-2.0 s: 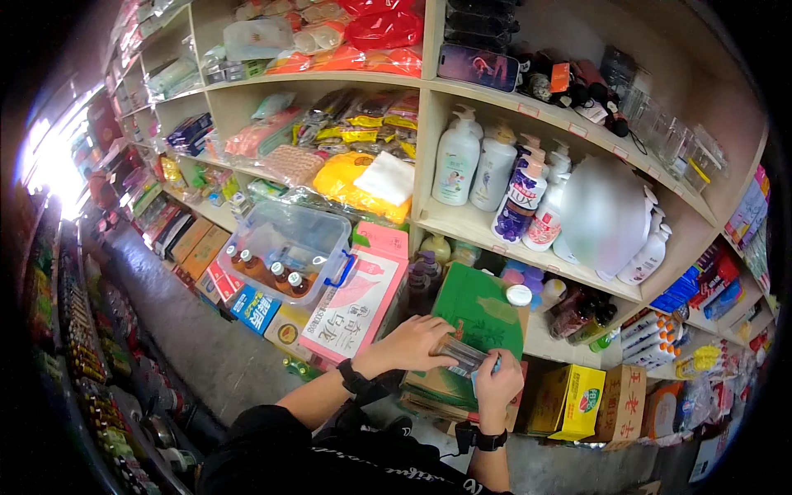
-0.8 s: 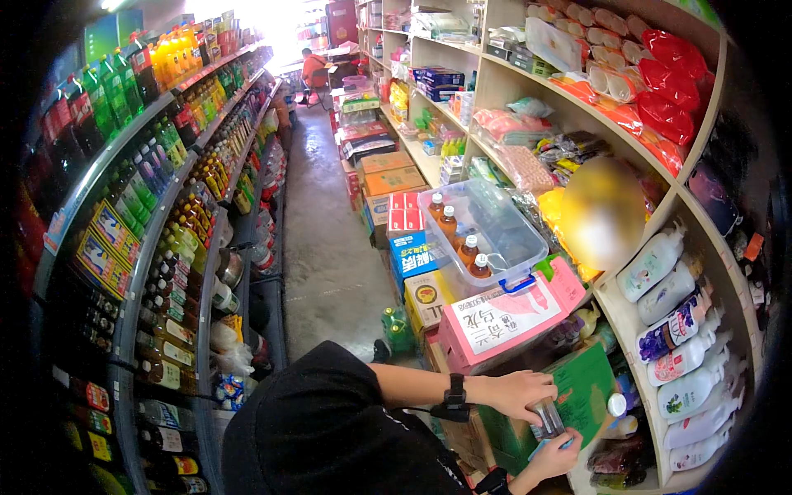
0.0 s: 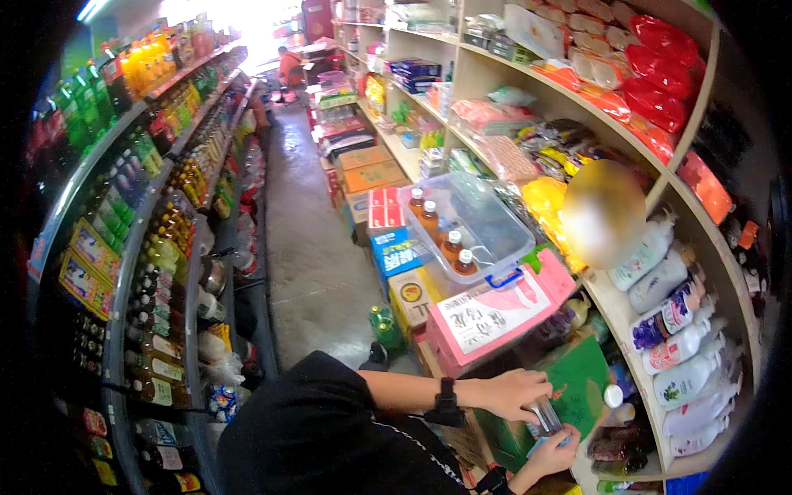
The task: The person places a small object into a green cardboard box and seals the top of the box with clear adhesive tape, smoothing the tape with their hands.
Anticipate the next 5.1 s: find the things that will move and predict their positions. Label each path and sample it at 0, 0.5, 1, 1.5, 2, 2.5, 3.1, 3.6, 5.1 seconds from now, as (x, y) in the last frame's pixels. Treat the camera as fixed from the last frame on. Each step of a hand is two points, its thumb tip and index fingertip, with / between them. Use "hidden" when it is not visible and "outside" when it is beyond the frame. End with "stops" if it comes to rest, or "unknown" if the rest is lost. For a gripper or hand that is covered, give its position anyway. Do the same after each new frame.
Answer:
small light blue cloth: (563, 442) (548, 436) (549, 434) (548, 433) (550, 436) (551, 438) (556, 437) (553, 439) (549, 442)

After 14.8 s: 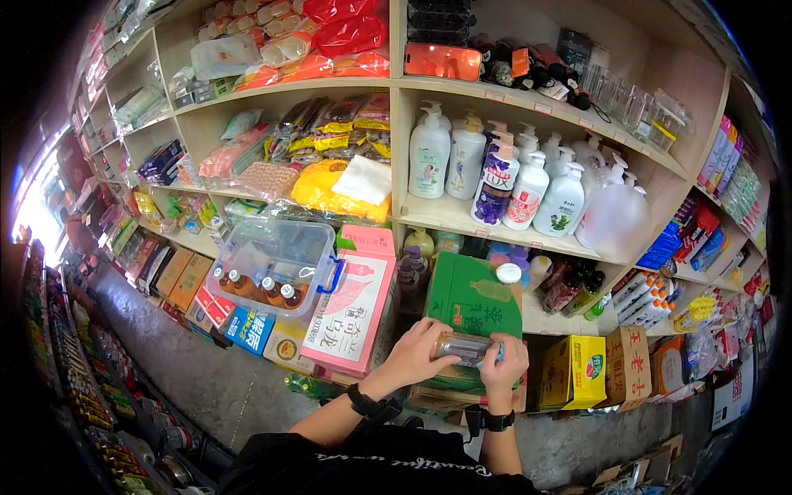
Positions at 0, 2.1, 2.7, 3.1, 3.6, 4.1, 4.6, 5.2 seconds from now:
tea bottle with white cap: (464, 348) (464, 347) (463, 348) (463, 348) (464, 348) (464, 349) (467, 354) (480, 358)
small light blue cloth: (500, 353) (500, 354) (499, 354) (500, 353) (500, 353) (500, 354) (504, 358) (516, 360)
right hand: (495, 341)/(495, 335) (496, 341)/(495, 335) (496, 341)/(495, 335) (496, 341)/(495, 335) (496, 341)/(495, 335) (495, 342)/(494, 335) (500, 345)/(498, 338) (512, 344)/(509, 342)

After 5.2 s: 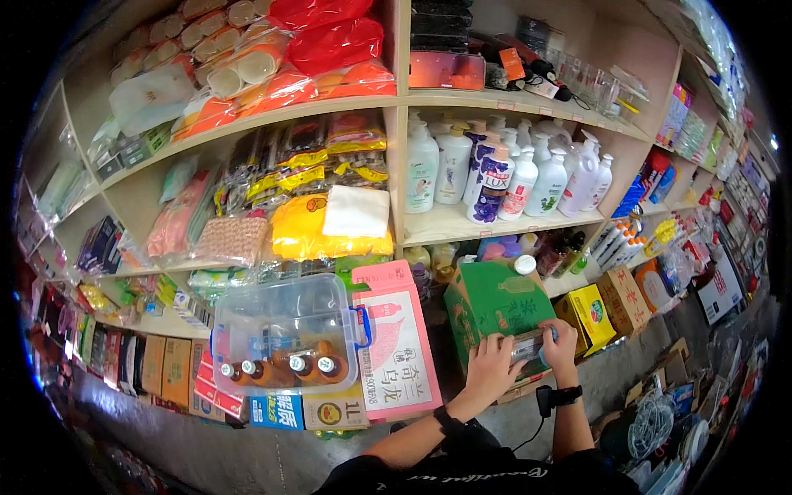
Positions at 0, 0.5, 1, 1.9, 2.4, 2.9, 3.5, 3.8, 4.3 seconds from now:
tea bottle with white cap: (525, 346) (509, 342) stops
small light blue cloth: (553, 335) (519, 336) (532, 344) stops
right hand: (546, 324)/(541, 323) (511, 325)/(515, 327) (532, 311)/(533, 318) stops

